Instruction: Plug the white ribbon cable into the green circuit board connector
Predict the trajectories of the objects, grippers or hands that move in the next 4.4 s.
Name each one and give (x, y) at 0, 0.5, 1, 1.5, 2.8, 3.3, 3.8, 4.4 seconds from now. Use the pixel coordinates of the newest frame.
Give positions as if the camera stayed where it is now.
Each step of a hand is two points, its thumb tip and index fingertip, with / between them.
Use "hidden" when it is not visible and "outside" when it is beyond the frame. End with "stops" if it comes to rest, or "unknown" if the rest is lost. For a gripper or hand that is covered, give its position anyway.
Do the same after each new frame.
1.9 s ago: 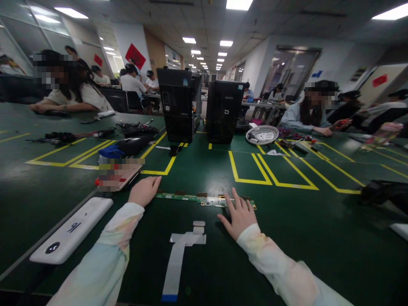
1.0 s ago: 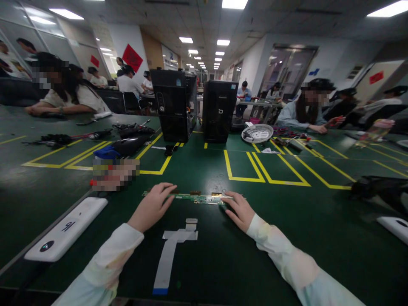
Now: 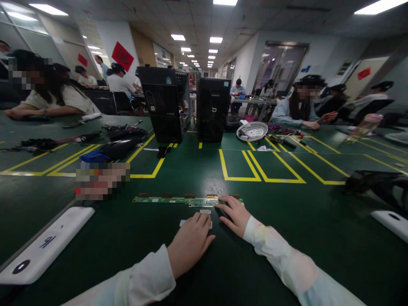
white ribbon cable: (184, 224) (185, 222) (187, 222) (186, 221) (187, 221) (188, 219) (188, 221) (192, 232)
long green circuit board: (189, 201) (189, 199) (189, 199) (188, 200) (189, 200) (188, 200) (189, 200) (200, 201)
left hand: (214, 237)/(213, 221) (210, 236)/(213, 220) (211, 237)/(214, 219) (212, 236)/(214, 219) (214, 239)/(213, 217) (210, 231)/(215, 215) (214, 232)/(215, 216) (197, 204)/(203, 193)

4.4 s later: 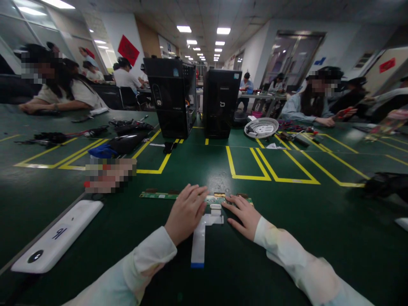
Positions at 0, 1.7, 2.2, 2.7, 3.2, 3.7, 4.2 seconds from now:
white ribbon cable: (200, 230) (333, 265) (333, 246) (333, 231) (333, 218) (286, 219) (192, 243)
long green circuit board: (208, 199) (338, 238) (343, 226) (347, 215) (350, 206) stops
left hand: (205, 203)/(211, 191) (156, 181)/(154, 181) stops
right hand: (229, 219)/(222, 204) (375, 305)/(361, 272) unknown

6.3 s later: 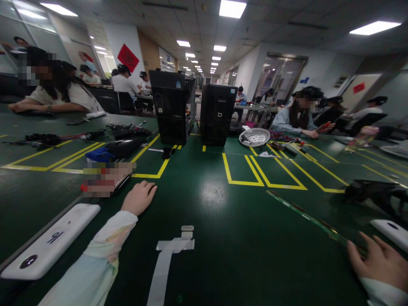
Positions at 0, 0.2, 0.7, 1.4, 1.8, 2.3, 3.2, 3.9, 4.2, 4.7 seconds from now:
white ribbon cable: (166, 256) (166, 256) (166, 256) (166, 256) (166, 256) (166, 256) (188, 231) stops
long green circuit board: (316, 223) (304, 219) (280, 212) (193, 208) stops
left hand: (157, 186)/(155, 184) (156, 187)/(155, 184) (156, 187)/(155, 185) (155, 185)/(155, 185) (156, 186)/(155, 185) (159, 188)/(160, 184) (216, 260)/(219, 235) (219, 247)/(218, 227) stops

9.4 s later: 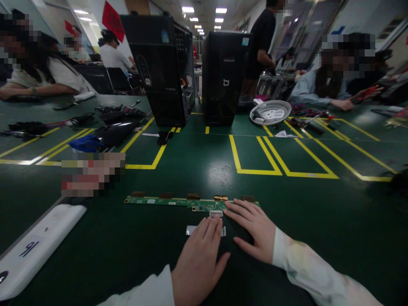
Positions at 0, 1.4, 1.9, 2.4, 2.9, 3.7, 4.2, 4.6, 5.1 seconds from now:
white ribbon cable: (191, 230) (200, 235) (298, 258) (322, 239) (343, 223) (345, 210) (314, 212) (247, 230) (185, 250)
long green circuit board: (192, 203) (194, 217) hidden hidden hidden hidden hidden hidden hidden
left hand: (227, 254)/(224, 222) (144, 180)/(146, 179) (147, 183)/(148, 179) stops
right hand: (237, 237)/(224, 212) (219, 251)/(210, 222) (334, 282)/(317, 251) unknown

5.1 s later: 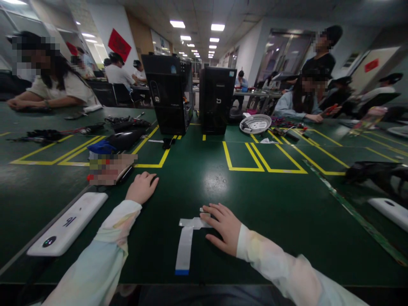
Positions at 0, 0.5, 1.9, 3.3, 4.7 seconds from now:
white ribbon cable: (187, 234) (182, 235) (182, 235) (182, 235) (194, 219)
long green circuit board: (345, 203) (345, 203) (324, 199) (208, 196) (197, 191)
left hand: (158, 178)/(157, 175) (158, 178)/(156, 174) (159, 179)/(156, 174) (156, 177)/(155, 176) (221, 233)/(223, 212)
right hand: (208, 238)/(200, 216) (254, 193)/(257, 181) (316, 205)/(326, 201) (228, 213)/(221, 198) (226, 216)/(219, 200)

